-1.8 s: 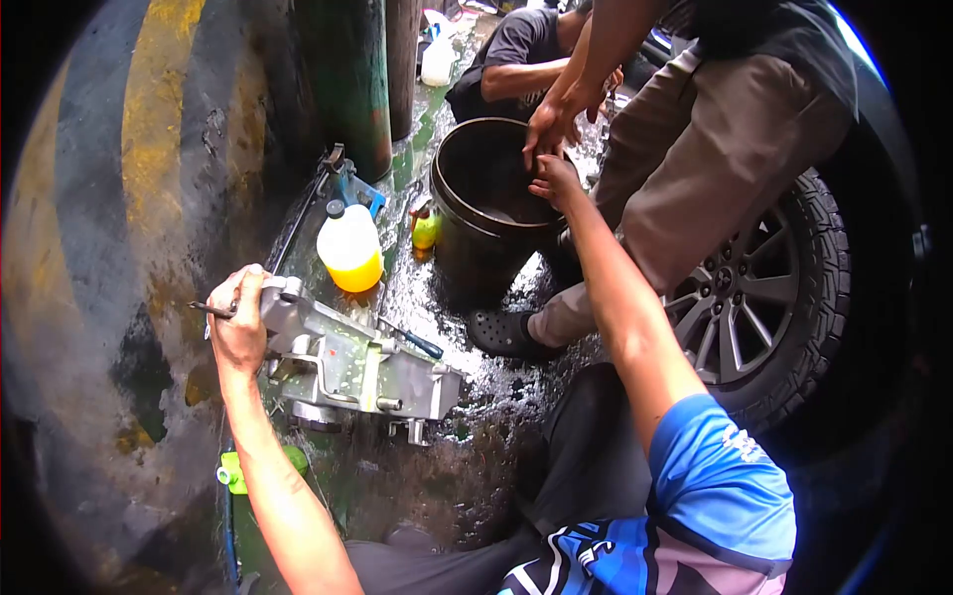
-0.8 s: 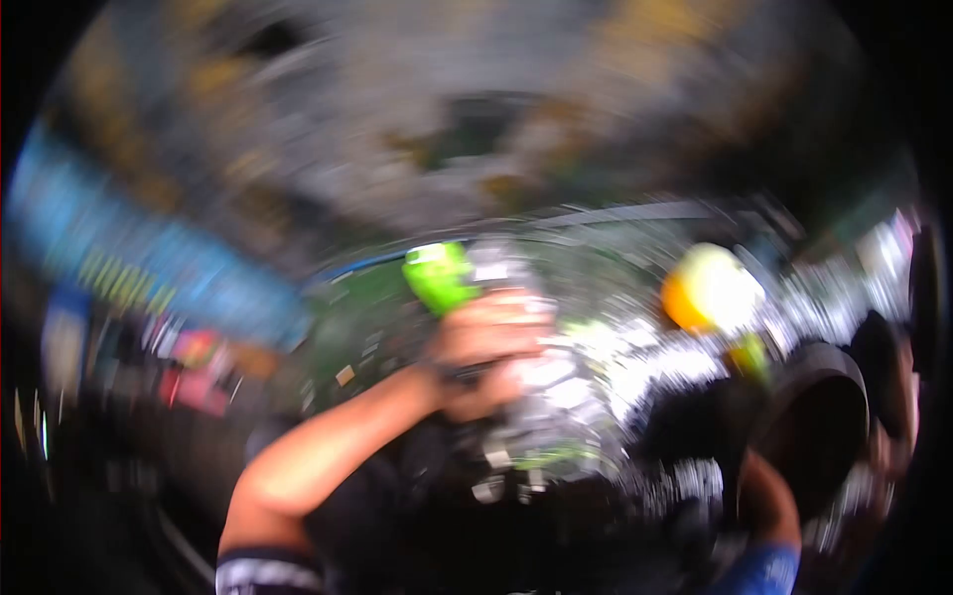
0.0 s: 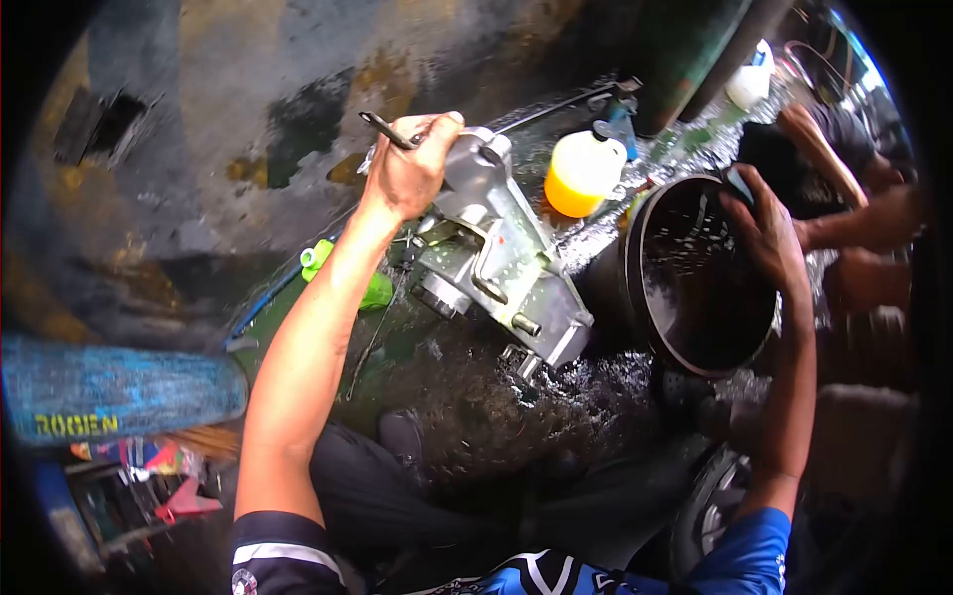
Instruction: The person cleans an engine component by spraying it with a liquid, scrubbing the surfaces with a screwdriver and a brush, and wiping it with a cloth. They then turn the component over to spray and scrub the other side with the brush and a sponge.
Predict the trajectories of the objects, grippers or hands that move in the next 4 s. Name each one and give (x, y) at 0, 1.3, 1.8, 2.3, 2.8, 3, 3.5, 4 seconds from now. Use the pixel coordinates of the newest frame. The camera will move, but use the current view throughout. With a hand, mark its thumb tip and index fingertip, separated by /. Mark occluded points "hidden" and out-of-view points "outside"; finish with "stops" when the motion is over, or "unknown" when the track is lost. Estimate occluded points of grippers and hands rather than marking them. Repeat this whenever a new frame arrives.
silver engine valve cover: (491, 253) (505, 234) (502, 239) (504, 236) (500, 263) (506, 270) (509, 262) (507, 255)
blue sponge: (737, 184) (570, 239) (501, 202) (524, 250) (544, 297) (572, 290) (542, 257) hidden
left hand: (461, 115)/(458, 142) (494, 98)/(490, 121) (508, 101)/(506, 124) (528, 110)/(517, 129) (557, 129)/(542, 140) (560, 132)/(547, 140) (564, 124)/(551, 132) (546, 129)/(535, 136)
right hand: (728, 204)/(735, 175) (555, 227)/(546, 210) (535, 244)/(534, 210) (537, 292)/(520, 246) (574, 335)/(559, 293) (597, 320)/(578, 275) (563, 300)/(561, 280) (542, 333)/(527, 309)

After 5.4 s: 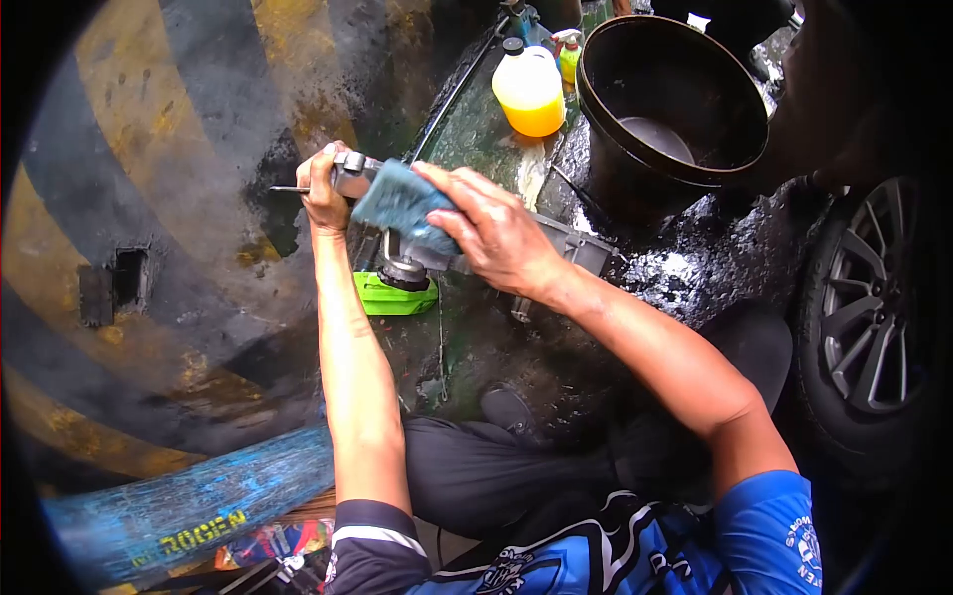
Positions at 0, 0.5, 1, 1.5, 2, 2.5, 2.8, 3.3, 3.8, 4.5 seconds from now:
silver engine valve cover: (454, 238) (462, 220) (457, 202) (461, 203) (461, 197) (451, 189) (446, 208) (432, 222) (423, 222) (431, 222)
blue sponge: (402, 205) (481, 126) (499, 234) (531, 180) (589, 124) (670, 99) (616, 94) (462, 150) (465, 192) (495, 137)
left hand: (336, 156)/(340, 145) (340, 139)/(347, 132) (330, 134)/(335, 125) (314, 149)/(317, 137) (310, 157)/(315, 145) (306, 144)/(322, 160) (305, 158)/(312, 168) (300, 179)/(312, 192) stops
right hand: (436, 221)/(421, 185) (520, 160)/(492, 121) (524, 241)/(498, 228) (551, 218)/(541, 200) (623, 145)/(618, 133) (682, 97)/(689, 68) (651, 98)/(634, 75) (478, 173)/(475, 146) (464, 174)/(462, 158) (505, 153)/(495, 136)

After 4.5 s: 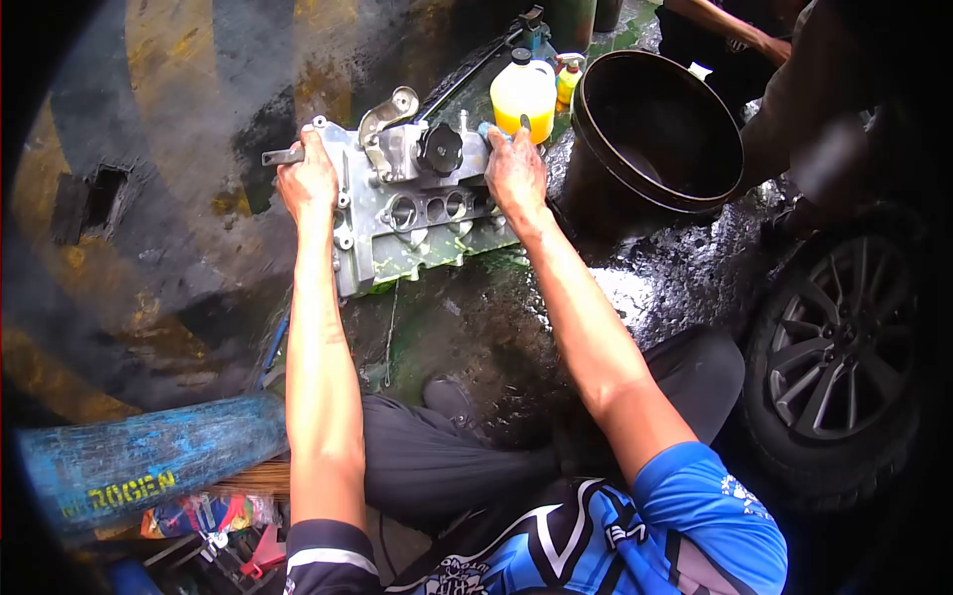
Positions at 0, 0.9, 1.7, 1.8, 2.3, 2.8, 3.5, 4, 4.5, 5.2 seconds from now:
silver engine valve cover: (417, 196) (424, 223) (407, 188) (409, 188) (431, 178) (416, 170) (426, 172) (425, 182) (430, 176) (440, 185)
blue sponge: (488, 134) (556, 256) (575, 270) stops
yellow-green spray bottle: (569, 82) (569, 82) (568, 77) (568, 76) (568, 80) (567, 59) (580, 208) (524, 291) (523, 282) (547, 241)
left hand: (307, 126)/(310, 144) (295, 182)/(305, 191) (321, 206)/(312, 198) (325, 212)/(311, 204) (342, 213)/(333, 216) (359, 179)/(342, 173) (367, 77)/(362, 89) (350, 89)/(348, 113) (354, 92)/(358, 109) (354, 87)/(352, 100)
right hand: (499, 147)/(492, 131) (573, 199)/(573, 190) (574, 71)/(570, 65) (572, 74)/(569, 68) (560, 79)/(562, 72) (580, 56)/(578, 46) (582, 163)/(572, 139) (517, 280)/(528, 259) (504, 292)/(512, 264) (527, 185)/(535, 178)

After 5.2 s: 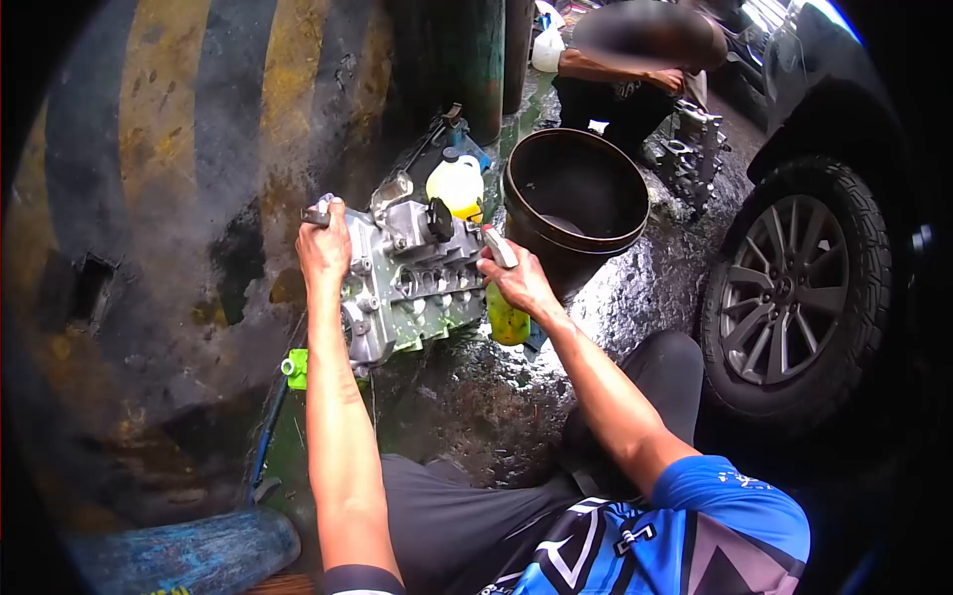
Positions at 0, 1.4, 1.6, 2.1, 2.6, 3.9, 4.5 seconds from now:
silver engine valve cover: (414, 275) (399, 281) (394, 276) (394, 280) (395, 276) (398, 285) (399, 289)
yellow-green spray bottle: (506, 305) (487, 323) (470, 329) (456, 330) (462, 321) (493, 323) (497, 332)
left hand: (336, 197)/(330, 209) (328, 202)/(326, 226) (327, 200)/(323, 223) (330, 201)/(323, 219) (333, 199)/(328, 218) (315, 217)/(316, 221) (309, 223)/(308, 222)
right hand: (483, 263)/(486, 256) (454, 274)/(464, 272) (427, 279)/(438, 277) (402, 275)/(413, 260) (422, 260)/(428, 266) (463, 271)/(462, 260) (477, 278)/(479, 275)

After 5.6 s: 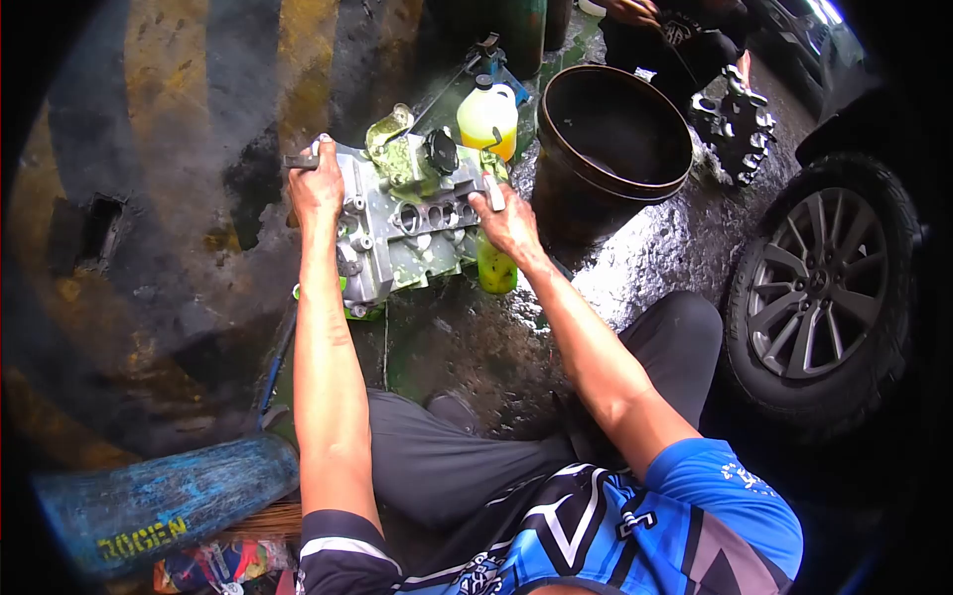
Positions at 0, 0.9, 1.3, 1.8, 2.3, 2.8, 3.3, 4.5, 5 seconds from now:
silver engine valve cover: (414, 216) (405, 216) (398, 219) (395, 219) (403, 219) (402, 223) (412, 223) stops
blue sponge: hidden (532, 265) (454, 163) (459, 164) (474, 164) (479, 172) (496, 149) (500, 176) (535, 185)
yellow-green spray bottle: (496, 256) (510, 298) stops
left hand: (326, 136)/(322, 147) (307, 153)/(309, 170) (304, 159)/(309, 176) (305, 163)/(311, 183) (307, 165)/(312, 183) (308, 167)/(310, 180) (310, 163)/(314, 182) (320, 175)/(322, 172) (304, 182)/(309, 182)
right hand: (471, 202)/(489, 190) (537, 272)/(539, 246) (467, 173)/(473, 162) (469, 171)/(469, 167) (481, 175)/(473, 165) (483, 178)/(473, 165) (503, 157)/(500, 143) (505, 173)/(489, 170) (542, 190)/(528, 177)

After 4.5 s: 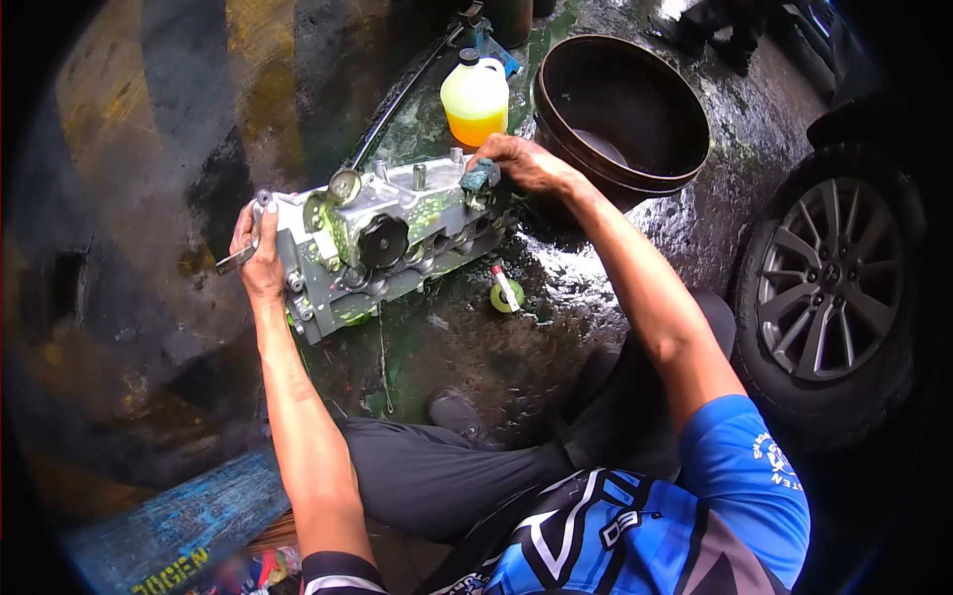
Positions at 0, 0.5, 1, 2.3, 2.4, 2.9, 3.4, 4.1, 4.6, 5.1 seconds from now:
blue sponge: (479, 177) (522, 181) (465, 216) (529, 242) stops
yellow-green spray bottle: (506, 293) (506, 293) hidden (476, 284) (470, 273) (490, 307) (476, 336) (437, 334) (417, 344) (415, 363)
left hand: (270, 206)/(274, 199) (257, 211)/(264, 208) (252, 211)/(263, 213) (249, 209)/(260, 219) (248, 214)/(257, 223) (251, 217)/(263, 224) (248, 218)/(258, 226) (247, 212)/(259, 211) (247, 199)/(254, 196) (254, 197)/(261, 199)
right hand: (487, 170)/(467, 169) (532, 184)/(515, 170) (492, 199)/(490, 187) (478, 291)/(481, 265) (476, 277)/(480, 264) (477, 262)/(488, 260) (443, 298)/(452, 288) (392, 290)/(416, 280) (347, 312)/(363, 291) (327, 345)/(342, 316)

